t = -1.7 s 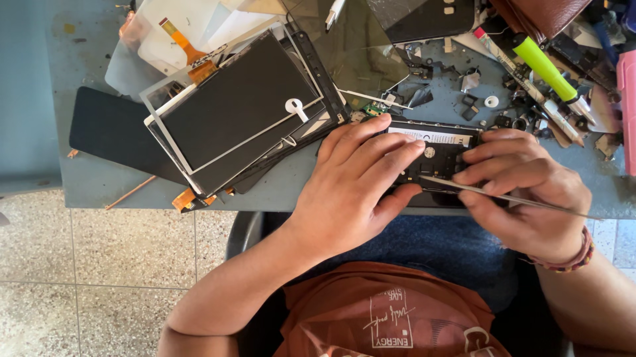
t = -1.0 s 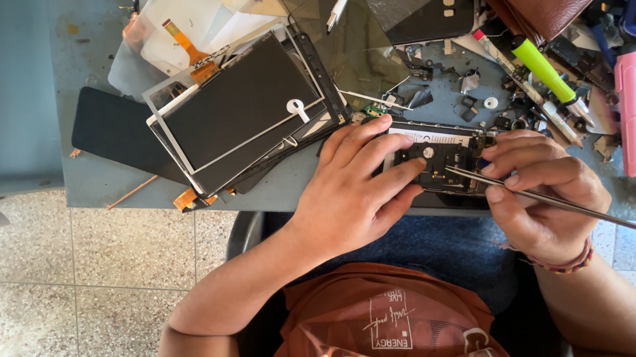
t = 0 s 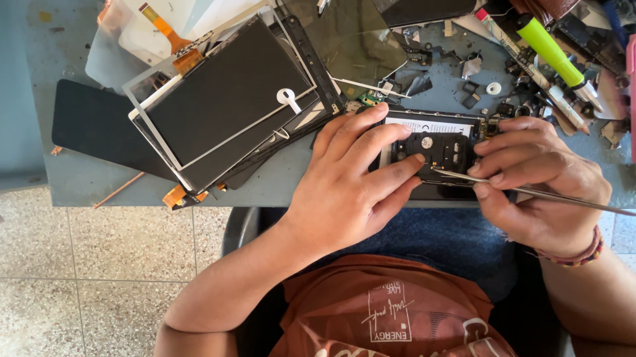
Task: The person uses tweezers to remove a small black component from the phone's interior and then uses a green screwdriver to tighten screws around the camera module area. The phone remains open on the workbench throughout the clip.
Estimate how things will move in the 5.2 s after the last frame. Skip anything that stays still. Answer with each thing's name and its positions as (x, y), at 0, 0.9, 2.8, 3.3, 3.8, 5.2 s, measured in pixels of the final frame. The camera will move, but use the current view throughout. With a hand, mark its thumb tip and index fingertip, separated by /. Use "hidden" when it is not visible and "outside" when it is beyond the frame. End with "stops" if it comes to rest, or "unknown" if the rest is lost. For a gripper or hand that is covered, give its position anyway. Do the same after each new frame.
metal tweezers: (537, 192) (536, 192) (536, 179) (540, 180) (546, 183) (544, 193)
left hand: (414, 185)/(417, 163) (417, 186)/(420, 166) (417, 175)/(420, 155) (417, 176)/(420, 157) (417, 178)/(419, 159) (432, 203)/(415, 166)
right hand: (476, 182)/(501, 178) (478, 181)/(504, 179) (479, 168)/(505, 167) (480, 169)/(507, 166) (497, 171)/(521, 167) (478, 169)/(505, 173)

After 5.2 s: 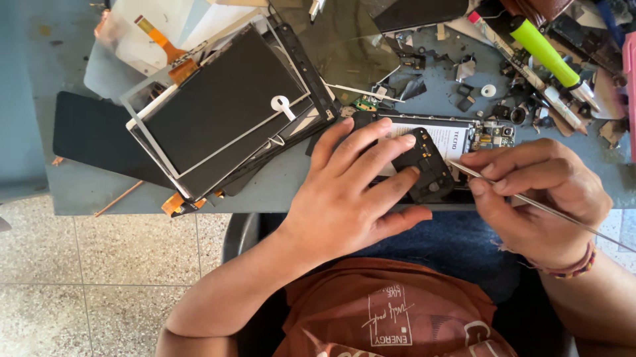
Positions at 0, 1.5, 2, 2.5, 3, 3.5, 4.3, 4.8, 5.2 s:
metal tweezers: (542, 206) (485, 197) stops
left hand: (426, 216)/(408, 178) (414, 204)/(414, 183) stops
right hand: (473, 180)/(501, 185) (436, 170)/(455, 171) (434, 174)/(451, 176) stops

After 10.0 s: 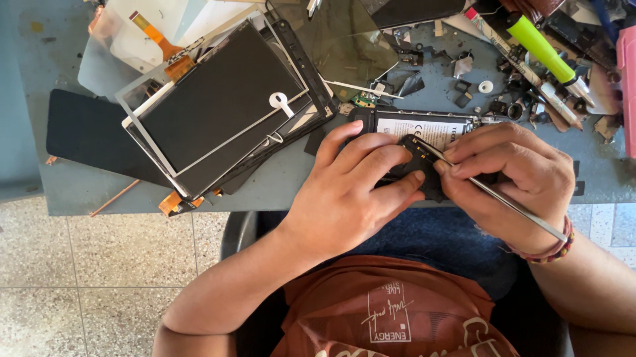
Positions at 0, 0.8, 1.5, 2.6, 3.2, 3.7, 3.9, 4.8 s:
metal tweezers: (491, 190) (493, 192) (490, 197) (494, 204) (491, 205) (500, 244) (464, 302) (490, 235)
left hand: (414, 203)/(417, 183) (416, 203)/(418, 182) (411, 205)/(415, 184) (400, 199)/(402, 183) (399, 192)/(401, 171) (402, 188)/(399, 153) (403, 188)/(400, 149) (405, 182)/(404, 153)
right hand: (440, 166)/(460, 168) (439, 168)/(460, 171) (438, 171)/(460, 175) (439, 177)/(461, 179) (440, 176)/(464, 182) (443, 212)/(459, 217) (425, 278)/(433, 278) (445, 204)/(467, 208)

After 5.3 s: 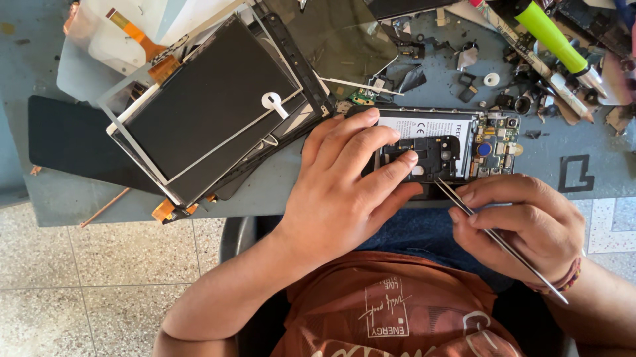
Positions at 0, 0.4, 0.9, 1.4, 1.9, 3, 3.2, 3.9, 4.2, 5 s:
metal tweezers: (502, 241) (505, 241) (507, 240) (507, 237) (516, 237) (557, 225) (569, 218) (560, 241) (542, 231) (545, 224)
black plastic phone motherboard cover: (423, 160) (422, 159) (422, 159) (421, 159) (423, 159) (424, 171) (409, 151) (430, 166) (431, 167) (425, 164)
left hand: (413, 189)/(409, 160) (412, 191)/(408, 162) (410, 191)/(407, 161) (411, 189)/(408, 161) (413, 190)/(409, 162) (414, 191)/(402, 162) (391, 167)/(380, 160) (416, 199)/(421, 176) (420, 195)/(415, 173) (408, 196)/(411, 182)
right hand: (453, 213)/(478, 215) (455, 212)/(481, 215) (455, 207)/(482, 213) (456, 206)/(484, 211) (460, 203)/(490, 211) (505, 197)/(537, 201) (523, 194)/(556, 193) (501, 213)/(528, 208) (482, 198)/(510, 206) (482, 190)/(514, 198)

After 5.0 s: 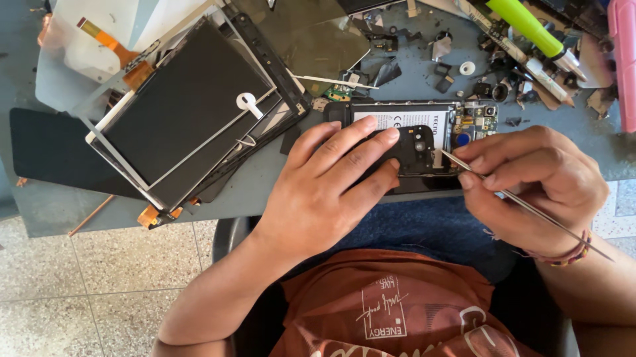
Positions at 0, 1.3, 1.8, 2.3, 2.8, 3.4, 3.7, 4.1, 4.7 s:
metal tweezers: (527, 205) (524, 204) (507, 215) (508, 213) (507, 212) (503, 223) (496, 222) (504, 223) (510, 216)
black plastic phone motherboard cover: (402, 151) (396, 149) (395, 148) (395, 148) (394, 149) (386, 147) (387, 147) (385, 145) (377, 137)
left hand: (388, 184)/(389, 171) (385, 180)/(382, 168) (385, 180)/(382, 167) (384, 182)/(381, 169) (384, 184)/(383, 169) (390, 192)/(382, 159) (368, 205)/(382, 157) (356, 191)/(386, 155) (384, 186)/(387, 140)
right hand: (464, 175)/(494, 181) (458, 170)/(489, 180) (444, 180)/(475, 191) (444, 182)/(476, 189) (444, 184)/(476, 191) (449, 183)/(481, 194) (445, 184)/(474, 193) (448, 186)/(478, 193) (452, 183)/(488, 188)

